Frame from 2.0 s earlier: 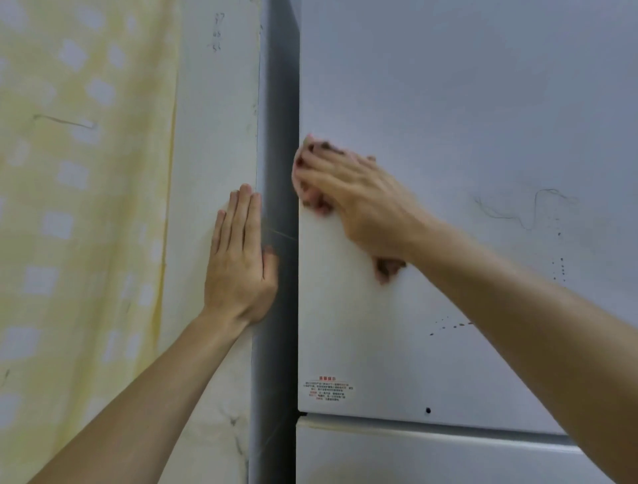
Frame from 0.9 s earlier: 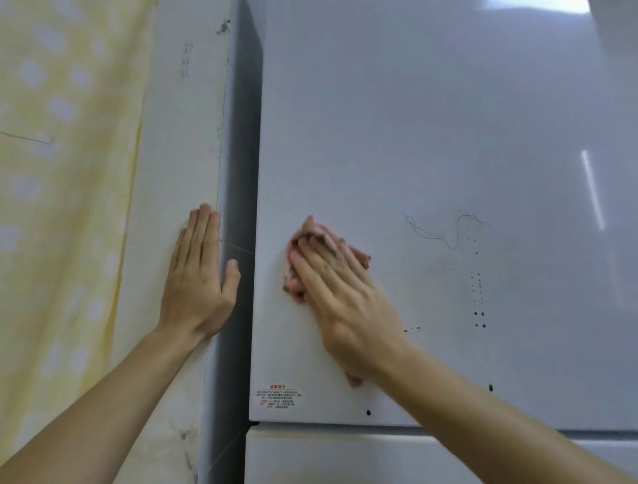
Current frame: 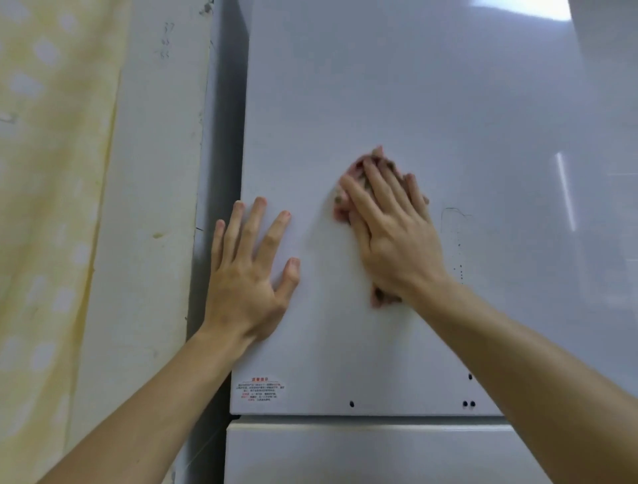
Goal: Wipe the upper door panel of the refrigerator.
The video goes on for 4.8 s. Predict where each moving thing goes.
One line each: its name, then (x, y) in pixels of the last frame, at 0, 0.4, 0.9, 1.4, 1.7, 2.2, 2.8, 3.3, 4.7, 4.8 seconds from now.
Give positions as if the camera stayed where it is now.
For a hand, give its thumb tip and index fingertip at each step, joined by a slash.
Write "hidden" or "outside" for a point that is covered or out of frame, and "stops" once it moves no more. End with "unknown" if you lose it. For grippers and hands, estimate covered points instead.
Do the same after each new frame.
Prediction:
pink floral cleaning cloth: (377, 200) (378, 268) (384, 200) (376, 182) (400, 132) (449, 159) (461, 190) (434, 325) (532, 292) (538, 285)
left hand: (290, 258)/(280, 210) (296, 259)/(283, 211) (300, 245)/(284, 220) (301, 245)/(286, 221) (300, 245)/(286, 219) (298, 245)/(283, 217) (298, 244)/(283, 214) (300, 245)/(284, 213) (331, 254)/(322, 215) (332, 254)/(323, 215)
right hand: (358, 207)/(350, 171) (365, 285)/(358, 242) (364, 216)/(371, 166) (367, 193)/(361, 143) (392, 141)/(388, 95) (440, 172)/(410, 147) (454, 197)/(427, 169) (452, 338)/(403, 316) (527, 307)/(499, 271) (534, 299)/(504, 266)

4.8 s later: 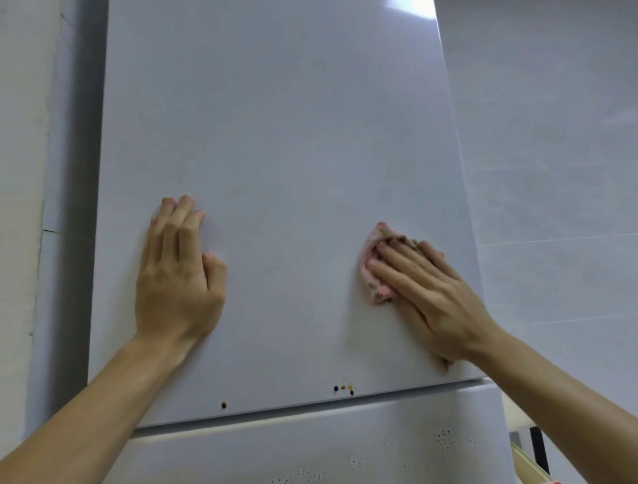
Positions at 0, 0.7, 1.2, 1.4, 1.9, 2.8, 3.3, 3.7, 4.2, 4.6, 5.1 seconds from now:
pink floral cleaning cloth: (401, 271) (372, 261) (380, 192) (324, 301) (400, 209) (444, 252) (313, 317) (270, 287) (343, 254) (141, 351) (231, 203)
left hand: (203, 252)/(194, 212) (206, 252)/(195, 213) (204, 252)/(193, 213) (205, 253)/(194, 215) (205, 253)/(193, 214) (201, 257)/(191, 216) (201, 260)/(191, 217) (140, 277)/(129, 231) (122, 302)/(113, 250) (81, 303)/(77, 251) (23, 309)/outside
right hand: (398, 284)/(374, 256) (356, 275)/(341, 250) (356, 191)/(364, 154) (306, 310)/(291, 275) (386, 201)/(401, 165) (441, 247)/(447, 214) (334, 324)/(310, 283) (274, 306)/(270, 256) (340, 253)/(354, 216) (142, 355)/(121, 313) (230, 218)/(228, 161)

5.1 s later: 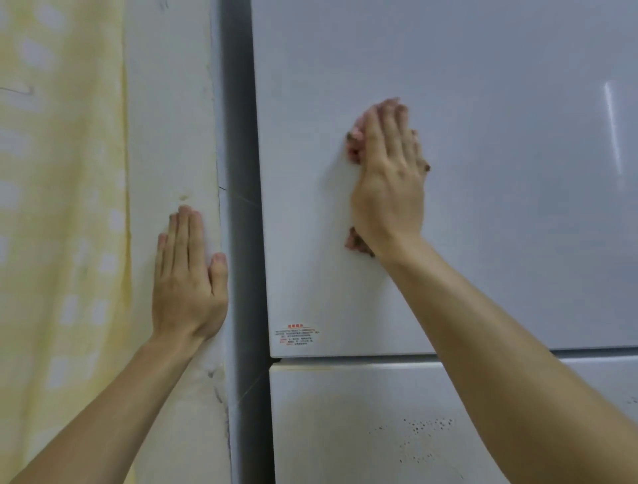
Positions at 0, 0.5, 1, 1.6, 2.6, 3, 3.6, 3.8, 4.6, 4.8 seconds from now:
pink floral cleaning cloth: (382, 152) (273, 314) (327, 292) (331, 348) (357, 402) (346, 371) (392, 371) (413, 373) (346, 201) (315, 221)
left hand: (213, 254)/(187, 213) (216, 255)/(188, 213) (315, 261)/(303, 260) (311, 277)/(310, 282) (355, 342)/(380, 351) (343, 299)/(331, 292) (365, 340)/(362, 310) (364, 313)/(353, 330) (226, 242)/(212, 210) (207, 246)/(190, 210)
right hand: (382, 166)/(380, 106) (264, 304)/(240, 286) (331, 258)/(322, 261) (341, 318)/(345, 293) (400, 268)/(408, 265) (391, 289)/(394, 331) (411, 316)/(421, 327) (419, 292)/(444, 308) (299, 211)/(318, 158) (285, 226)/(287, 186)

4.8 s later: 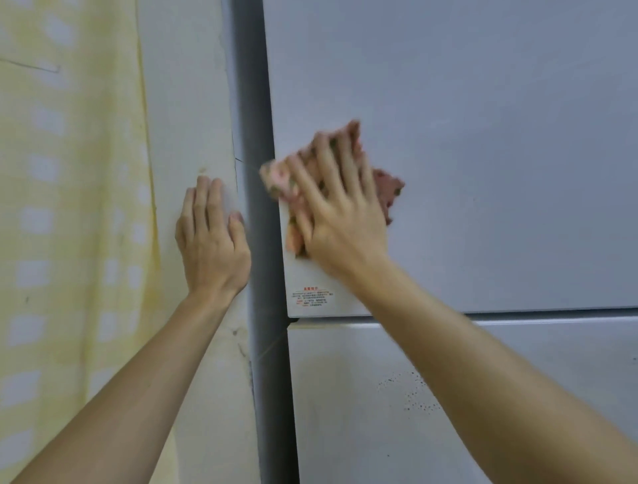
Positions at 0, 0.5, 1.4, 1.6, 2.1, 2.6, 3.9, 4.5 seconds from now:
pink floral cleaning cloth: (329, 188) (381, 143) (518, 271) (559, 207) outside outside outside (395, 277)
left hand: (227, 215)/(209, 181) (286, 206)/(271, 163) (340, 230)/(328, 187) (340, 230)/(328, 188) (339, 232)/(330, 192) (339, 233)/(329, 191) (250, 259)/(233, 221) (257, 251)/(234, 217)
right hand: (300, 194)/(302, 154) (342, 148)/(355, 98) (468, 271)/(493, 220) (504, 208)/(536, 155) (606, 240)/outside outside (601, 218)/outside (355, 292)/(367, 238)

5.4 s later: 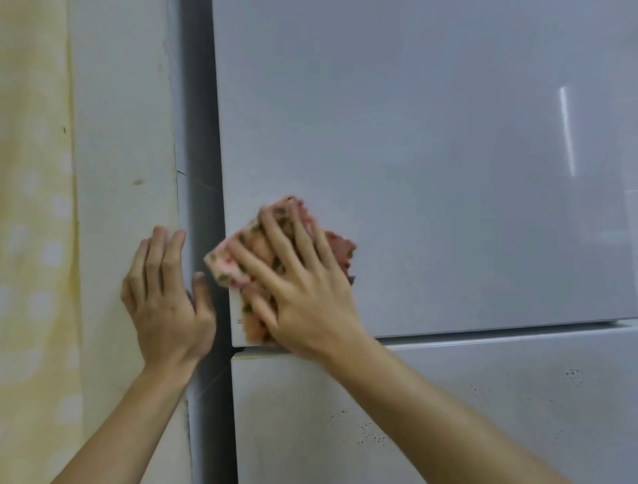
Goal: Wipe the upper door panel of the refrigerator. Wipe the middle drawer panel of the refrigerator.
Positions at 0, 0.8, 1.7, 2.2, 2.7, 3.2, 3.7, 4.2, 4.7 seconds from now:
pink floral cleaning cloth: (281, 267) (268, 273) (403, 312) (320, 369) (279, 367) (347, 369) (363, 369) (566, 361) (515, 371)
left hand: (193, 274)/(171, 233) (190, 278)/(171, 234) (215, 300)/(201, 254) (203, 342)/(207, 287) (181, 329)/(167, 285) (178, 331)/(165, 286) (258, 337)/(250, 289) (291, 335)/(284, 286) (300, 334)/(290, 286)
right hand: (249, 281)/(240, 234) (243, 278)/(236, 235) (372, 312)/(401, 266) (310, 374)/(298, 336) (259, 371)/(247, 338) (328, 379)/(315, 335) (341, 374)/(329, 338) (547, 352)/(534, 326) (491, 371)/(484, 327)

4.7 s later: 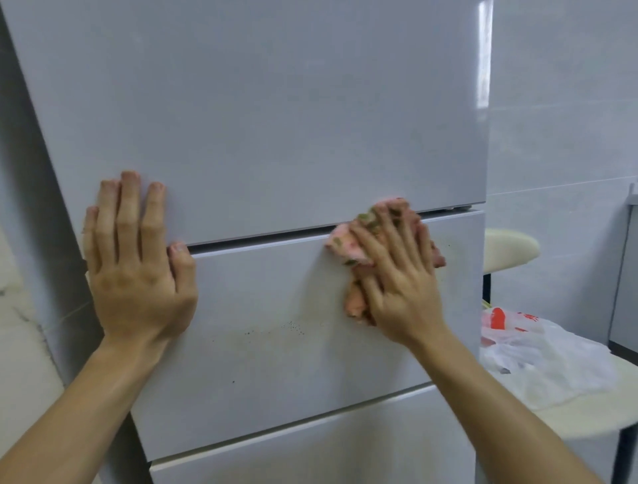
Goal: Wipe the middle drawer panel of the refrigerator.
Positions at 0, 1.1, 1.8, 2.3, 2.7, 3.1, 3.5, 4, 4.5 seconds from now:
pink floral cleaning cloth: (384, 254) (447, 305) (446, 337) (448, 261) (422, 334) (404, 298) (383, 323) (345, 377) (359, 268)
left hand: (168, 239)/(146, 184) (230, 274)/(217, 225) (289, 300)/(259, 255) (286, 299)/(258, 256) (287, 300)/(258, 255) (287, 300)/(259, 253) (285, 307)/(257, 254) (266, 313)/(250, 260) (248, 316)/(239, 264)
right hand: (365, 257)/(362, 219) (432, 298)/(447, 263) (424, 331)/(436, 296) (415, 256)/(431, 217) (386, 343)/(386, 307) (372, 301)/(383, 262) (358, 334)/(345, 303) (327, 388)/(310, 360) (338, 279)/(339, 229)

